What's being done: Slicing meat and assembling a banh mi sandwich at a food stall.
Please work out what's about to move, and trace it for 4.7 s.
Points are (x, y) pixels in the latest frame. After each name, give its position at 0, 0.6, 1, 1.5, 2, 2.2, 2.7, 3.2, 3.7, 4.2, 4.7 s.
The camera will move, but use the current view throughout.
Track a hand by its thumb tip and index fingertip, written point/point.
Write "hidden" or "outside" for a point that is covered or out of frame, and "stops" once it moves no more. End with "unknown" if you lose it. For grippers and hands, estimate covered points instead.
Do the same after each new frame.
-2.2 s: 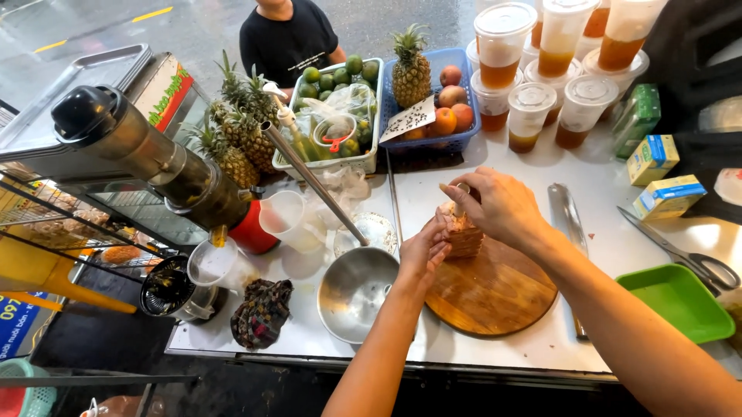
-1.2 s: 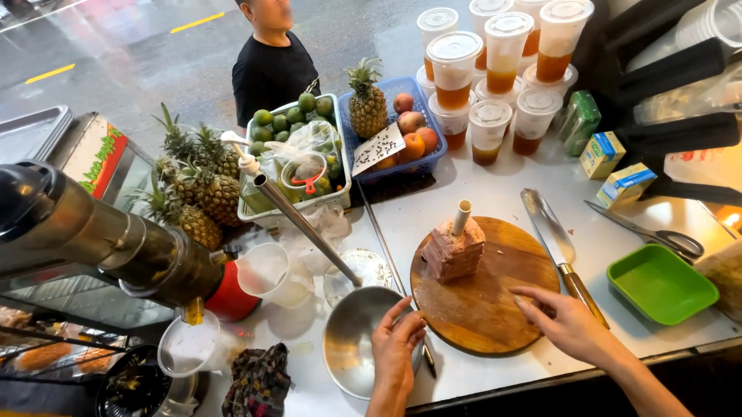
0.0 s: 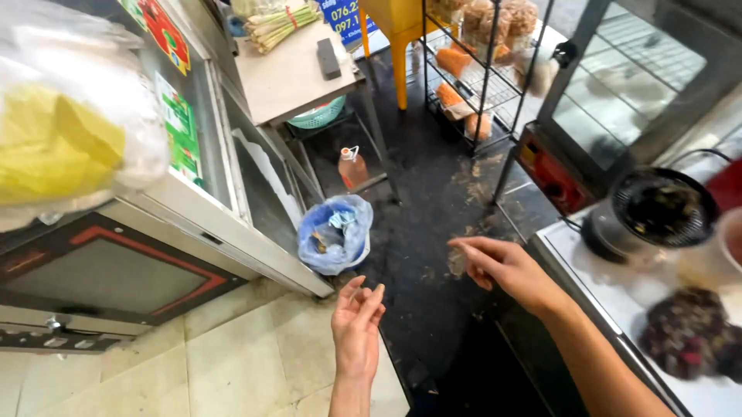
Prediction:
left hand: (378, 299)/(365, 284) (317, 113)/(312, 111) outside outside outside outside outside outside (256, 18)/(256, 21) (247, 18)/(251, 17) (252, 12)/(251, 15)
right hand: (469, 250)/(452, 245) (405, 52)/(397, 59) outside outside outside outside outside outside outside outside (252, 20)/(253, 28)

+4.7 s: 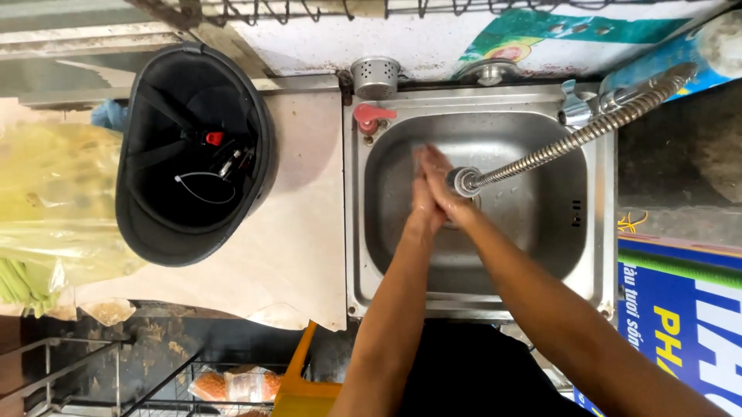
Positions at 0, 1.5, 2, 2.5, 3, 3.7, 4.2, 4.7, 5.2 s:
left hand: (421, 161)/(444, 154) (446, 155)/(441, 162) (429, 150)/(439, 149) (442, 155)/(446, 162) (436, 208)/(446, 183) (460, 174)/(457, 171) (469, 185)/(467, 183) (513, 205)/(510, 193) (427, 268)/(457, 242)
right hand: (430, 154)/(426, 148) (421, 180)/(445, 158) (441, 168)/(423, 169) (421, 180)/(424, 167) (438, 151)/(436, 167) (551, 91)/(552, 85) (494, 186)/(518, 164) (510, 176)/(489, 174) (477, 231)/(470, 214)

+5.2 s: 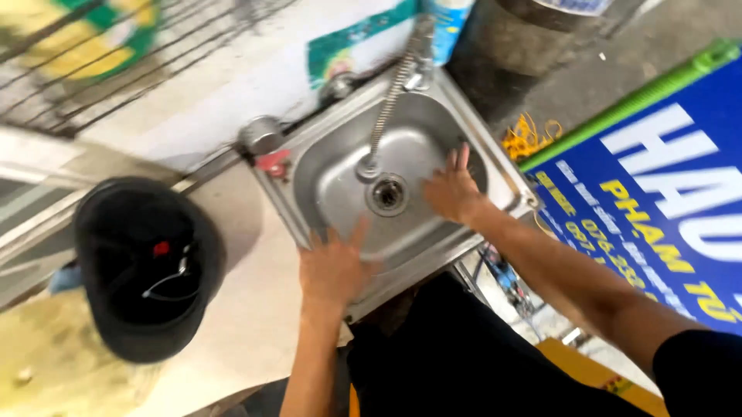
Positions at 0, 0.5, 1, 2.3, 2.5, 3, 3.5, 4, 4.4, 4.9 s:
left hand: (358, 229)/(373, 203) outside outside outside outside outside outside outside outside outside
right hand: (408, 199)/(399, 192) outside outside outside outside outside outside outside outside outside

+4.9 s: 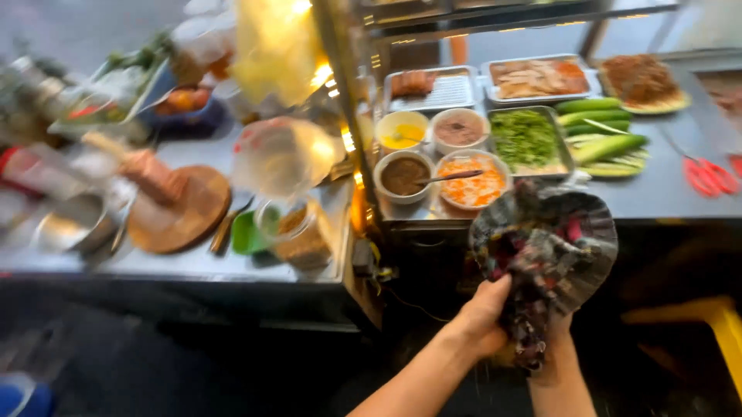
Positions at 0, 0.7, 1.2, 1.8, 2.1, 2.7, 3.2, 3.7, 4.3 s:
dark patterned cloth: (543, 249) (254, 308) (200, 150) hidden hidden hidden hidden hidden hidden
baguette roll: outside outside outside outside outside outside (653, 112) outside outside
left hand: (514, 257)/(525, 250) (283, 306)/(282, 294) (210, 337)/(215, 321) (408, 305)/(415, 282) (562, 109)/(541, 65) outside (670, 113)/(636, 115) outside outside
right hand: (558, 260)/(546, 247) (261, 301)/(276, 269) (199, 161)/(212, 150) (457, 252)/(445, 232) (720, 297)/(690, 281) outside outside/(741, 233) outside (726, 357)/(723, 354)

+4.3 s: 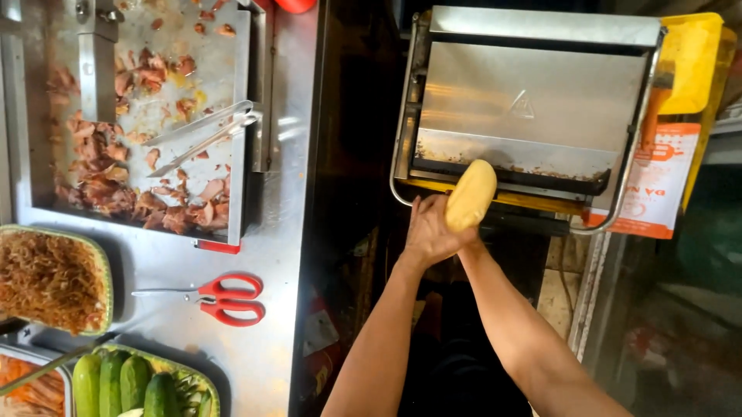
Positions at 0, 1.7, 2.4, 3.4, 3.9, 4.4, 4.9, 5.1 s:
baguette roll: (471, 196) hidden outside outside outside outside outside outside
red-handled scissors: (209, 297) (330, 305) outside outside outside outside outside outside
right hand: (450, 207)/(445, 198) (323, 376)/(320, 346) outside outside outside outside outside outside

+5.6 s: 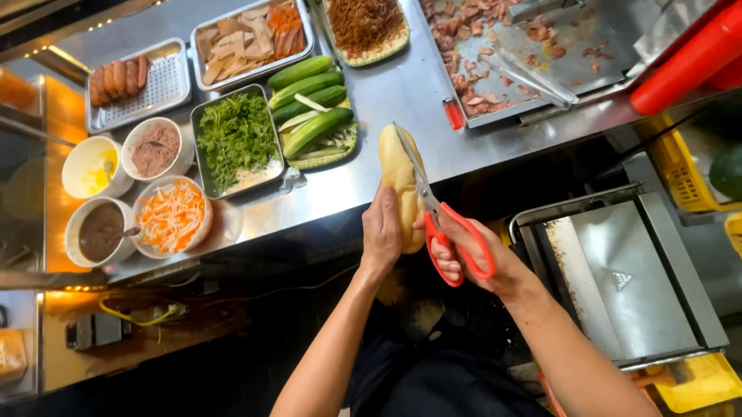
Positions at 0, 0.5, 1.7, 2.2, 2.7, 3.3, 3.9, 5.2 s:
baguette roll: (402, 186) (307, 206) (223, 185) (45, 238) (24, 264) (30, 256) (33, 239) (11, 238)
red-handled scissors: (438, 215) (416, 154) stops
small metal butter spoon: (109, 174) (109, 174) (109, 174) (109, 174) (106, 168) (126, 176) (93, 179) (70, 191)
left hand: (388, 190)/(398, 180) (292, 208)/(304, 198) (231, 218)/(176, 186) (80, 260)/(41, 250) (68, 276)/(1, 279) (74, 266)/(8, 271) (82, 251)/(5, 249) (68, 250)/outside
right hand: (446, 214)/(419, 230) (407, 180)/(418, 158) (246, 199)/(216, 143) (65, 247)/(46, 194) (89, 181)/(94, 160) (112, 161)/(122, 170) (91, 158)/(95, 166) (115, 187)/(98, 164)

